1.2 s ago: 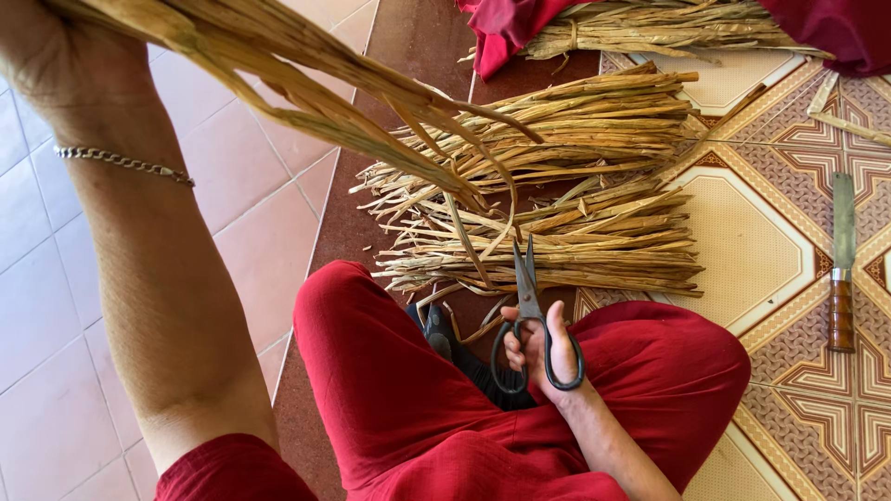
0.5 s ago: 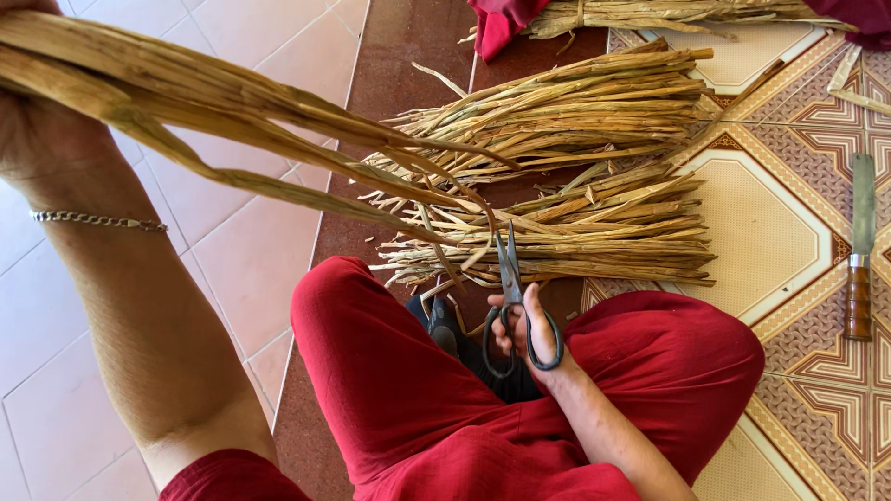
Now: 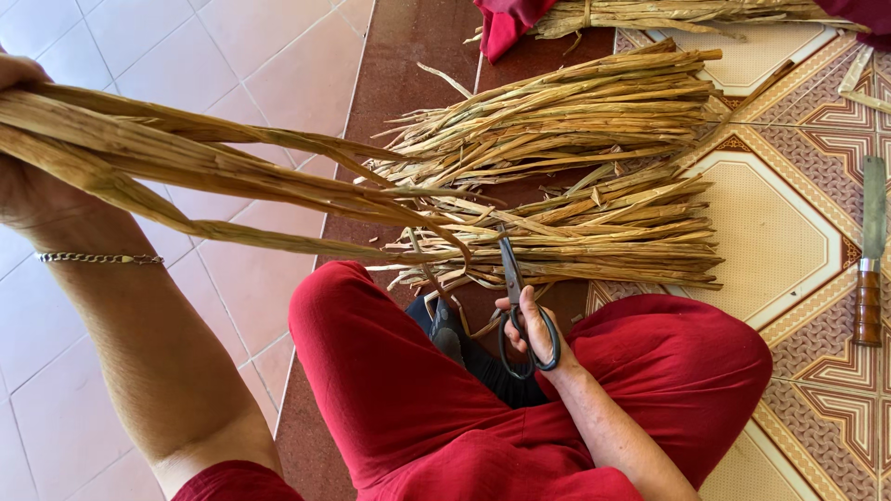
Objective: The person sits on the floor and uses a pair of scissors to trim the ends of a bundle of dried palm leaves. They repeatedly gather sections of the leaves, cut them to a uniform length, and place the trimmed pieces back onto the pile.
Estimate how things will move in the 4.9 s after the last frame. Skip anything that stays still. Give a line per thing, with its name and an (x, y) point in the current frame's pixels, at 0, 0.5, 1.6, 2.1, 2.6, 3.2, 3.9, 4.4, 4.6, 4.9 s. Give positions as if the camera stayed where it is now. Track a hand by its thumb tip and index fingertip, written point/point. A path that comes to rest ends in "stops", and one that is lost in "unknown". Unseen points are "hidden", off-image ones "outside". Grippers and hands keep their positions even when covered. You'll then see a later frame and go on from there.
black metal scissors: (518, 299) (504, 278) (533, 272) (543, 272) (531, 278) (544, 275) (500, 307) (513, 299) (509, 296) (511, 282)
handful of dried palm leaves: (160, 156) (157, 222) (176, 266) (187, 258) (180, 267) (179, 255) (184, 240) (176, 183) (179, 178) (177, 166)
left hand: outside/(0, 113) outside outside outside outside outside outside outside/(18, 146) (1, 154)/(26, 138) (2, 146)/(26, 125)
right hand: (532, 289)/(498, 307) (516, 265)/(488, 284) (542, 273)/(515, 280) (555, 269)/(525, 284) (545, 278)/(518, 285) (557, 276)/(522, 289) (511, 318)/(492, 320) (520, 303)/(502, 311) (511, 304)/(501, 304) (507, 298)/(500, 288)

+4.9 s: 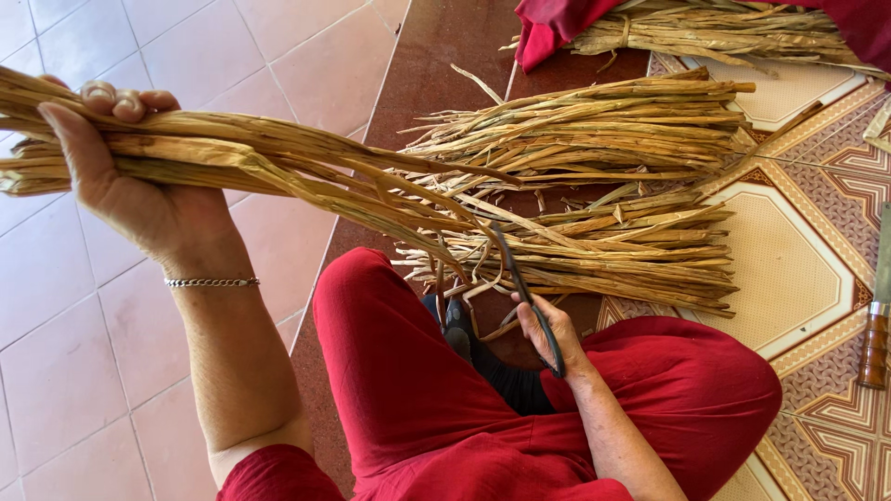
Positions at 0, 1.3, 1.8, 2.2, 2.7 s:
black metal scissors: (525, 294) (522, 276) (573, 268) (666, 253) (707, 275)
handful of dried palm leaves: (212, 153) (215, 245) (159, 147) (298, 126) (499, 157)
left hand: (45, 120)/(70, 101) (31, 180)/(52, 164) (1, 132)/(33, 122) (334, 73)/(314, 52) (542, 136)/(562, 96)
right hand: (520, 310)/(512, 299) (540, 271)/(502, 286) (583, 267)/(546, 275) (685, 256)/(639, 248) (717, 275)/(681, 265)

